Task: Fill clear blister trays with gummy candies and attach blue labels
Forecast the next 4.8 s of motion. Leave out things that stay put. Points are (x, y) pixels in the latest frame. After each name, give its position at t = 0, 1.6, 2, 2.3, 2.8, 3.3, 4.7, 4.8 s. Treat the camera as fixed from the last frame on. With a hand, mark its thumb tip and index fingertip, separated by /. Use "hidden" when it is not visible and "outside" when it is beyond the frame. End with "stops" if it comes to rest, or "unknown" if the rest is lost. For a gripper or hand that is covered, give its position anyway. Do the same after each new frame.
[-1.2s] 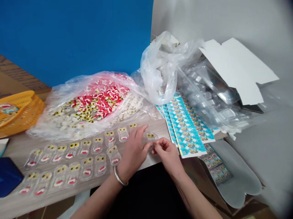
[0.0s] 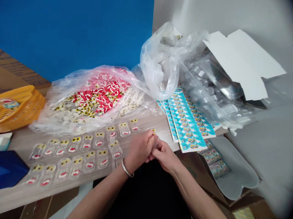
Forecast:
clear blister lid: (155, 143) (154, 136) (152, 137) (153, 138) (154, 139) (153, 140) (159, 141) (159, 141)
left hand: (155, 136)/(154, 143) (153, 131)/(154, 136) (152, 125)/(152, 132) (152, 127)/(151, 134) (154, 134)/(149, 125) (151, 135)/(152, 131) (158, 144)/(159, 148) (157, 144)/(158, 148)
right hand: (148, 151)/(150, 152) (151, 137)/(154, 142) (156, 136)/(154, 136) (156, 137)/(153, 138) (158, 141)/(158, 145) (155, 139)/(154, 138) (162, 144)/(160, 146) (163, 145)/(160, 149)

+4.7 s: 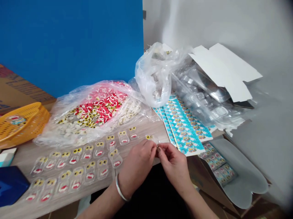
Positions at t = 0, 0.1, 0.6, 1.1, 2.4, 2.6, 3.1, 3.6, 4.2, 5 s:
clear blister lid: (156, 146) (156, 146) (156, 146) (156, 140) (158, 148) (158, 149) (157, 147) (155, 147) (159, 141) (157, 147)
left hand: (155, 149)/(156, 153) (154, 149)/(155, 153) (153, 147)/(156, 150) (158, 142)/(161, 141) (161, 153)/(159, 155) (160, 155)/(159, 156) (160, 153)/(158, 155) (154, 154)/(154, 155) (152, 141)/(149, 142) (147, 146)/(143, 144)
right hand: (158, 149)/(156, 151) (159, 150)/(156, 153) (160, 150)/(156, 152) (161, 141)/(159, 141) (158, 135)/(153, 137) (157, 135)/(153, 137) (158, 136)/(153, 136) (158, 135)/(154, 136) (165, 135)/(161, 131) (156, 140)/(156, 136)

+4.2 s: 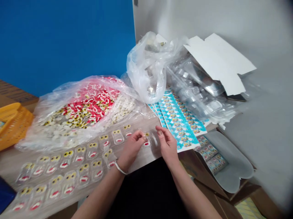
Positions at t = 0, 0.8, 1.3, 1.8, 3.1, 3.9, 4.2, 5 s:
clear blister tray with gummy eyes and mouth: (146, 139) (146, 139) (144, 140) (124, 152) stops
clear blister lid: (154, 139) (153, 145) (146, 139) (126, 151) (122, 152) stops
clear blister tray: hidden hidden hidden hidden hidden (128, 131) (95, 127) (96, 119)
left hand: (147, 139)/(144, 140) (142, 145)/(138, 142) (142, 143)/(142, 136) (126, 162)/(129, 158) (157, 146)/(159, 143) (121, 128)/(131, 124) (79, 124)/(91, 121) (87, 113)/(96, 112)
right hand: (160, 132)/(156, 129) (152, 138)/(151, 133) (151, 140)/(149, 137) (131, 151)/(130, 147) (182, 130)/(184, 125) (130, 143)/(125, 138) (106, 114)/(103, 116) (99, 106)/(100, 107)

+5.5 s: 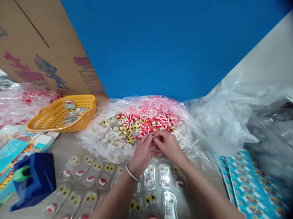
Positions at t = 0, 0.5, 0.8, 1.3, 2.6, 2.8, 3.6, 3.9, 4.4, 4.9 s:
clear blister tray: (153, 147) (152, 146) (150, 146) (157, 150) outside outside outside (209, 217) outside (203, 196)
clear blister lid: hidden hidden hidden hidden outside outside outside outside (207, 218) (203, 195)
yellow gummy eyes: (153, 136) (151, 139) (148, 137) (157, 143) (202, 202) (207, 203) (201, 203) (199, 202) (199, 200) (197, 183)
red and white gummy mouth: hidden hidden (151, 126) (157, 153) outside outside outside outside outside (203, 203)
left hand: (153, 135)/(156, 136) (150, 134)/(152, 136) (146, 133)/(148, 134) (156, 140)/(161, 140) (216, 214)/(209, 201) outside/(215, 205) outside/(213, 208) outside/(202, 196) outside/(207, 201) (205, 211)/(196, 187)
right hand: (155, 139)/(154, 140) (157, 141)/(154, 140) (152, 128)/(153, 128) (164, 153)/(161, 159) outside outside outside/(224, 218) outside outside (208, 200)/(206, 195)

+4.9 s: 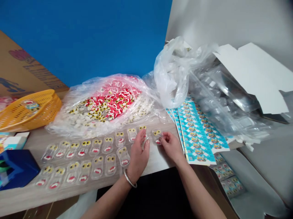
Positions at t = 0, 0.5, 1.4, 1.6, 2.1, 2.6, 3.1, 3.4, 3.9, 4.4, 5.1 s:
clear blister tray: (157, 137) (152, 131) stops
clear blister lid: (157, 137) (152, 130) stops
clear blister tray: hidden hidden (143, 139) (122, 128) (113, 116) (114, 114) (115, 115) (115, 113) (115, 113) (129, 119) (161, 136)
yellow gummy eyes: (157, 133) (151, 126) stops
red and white gummy mouth: (158, 142) (153, 135) stops
yellow gummy eyes: hidden hidden hidden hidden (120, 105) (117, 107) (114, 110) (113, 109) (113, 108) (130, 114) (161, 128)
red and white gummy mouth: hidden hidden hidden hidden hidden hidden hidden (124, 99) (119, 104) (130, 124) (161, 140)
left hand: (152, 142)/(147, 131) (154, 140)/(157, 136) (144, 127)/(148, 126) (119, 120)/(122, 117) (111, 110)/(112, 110) (110, 106)/(117, 108) (114, 108)/(117, 110) (113, 108)/(115, 110) (110, 106)/(117, 108) (129, 113)/(132, 114) (163, 135)/(163, 130)
right hand: (159, 138)/(159, 136) (161, 127)/(161, 127) (148, 145)/(143, 143) (130, 124)/(125, 124) (121, 105)/(123, 107) (115, 111)/(113, 110) (117, 109)/(116, 111) (124, 99)/(123, 99) (121, 105)/(121, 106) (133, 126)/(132, 127) (167, 136)/(167, 138)

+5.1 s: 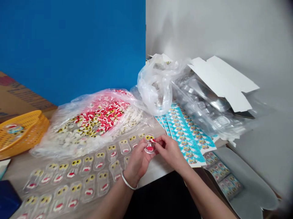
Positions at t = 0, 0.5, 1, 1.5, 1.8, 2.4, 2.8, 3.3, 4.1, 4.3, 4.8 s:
clear blister tray: (149, 145) (118, 143) (140, 145) (155, 148) (157, 147) (158, 147) (163, 124) (155, 112) (162, 121) (162, 124) (162, 128)
clear blister lid: hidden hidden hidden hidden hidden hidden hidden hidden (168, 120) (169, 123) (176, 127)
yellow gummy eyes: (149, 137) (117, 138) (140, 139) (156, 142) (158, 140) (159, 141) (164, 119) (155, 107) (162, 118) (161, 120) (161, 123)
red and white gummy mouth: (149, 148) (119, 147) (141, 148) (154, 152) (157, 151) (157, 151) (162, 128) (155, 114) (161, 126) (163, 129) (162, 132)
left hand: (151, 144)/(151, 139) (115, 139)/(119, 137) (139, 138)/(142, 139) (157, 140)/(158, 140) (159, 139)/(162, 141) (161, 140)/(161, 140) (164, 119)/(164, 118) (155, 107)/(155, 106) (170, 120)/(166, 117) (168, 122)/(165, 120) (166, 123)/(165, 123)
right hand: (156, 144)/(156, 146) (118, 122)/(115, 125) (143, 150)/(142, 150) (158, 152)/(159, 154) (159, 150)/(160, 153) (157, 149)/(156, 150) (169, 107)/(165, 106) (161, 104)/(160, 105) (167, 117)/(167, 120) (168, 118)/(169, 123) (179, 121)/(179, 124)

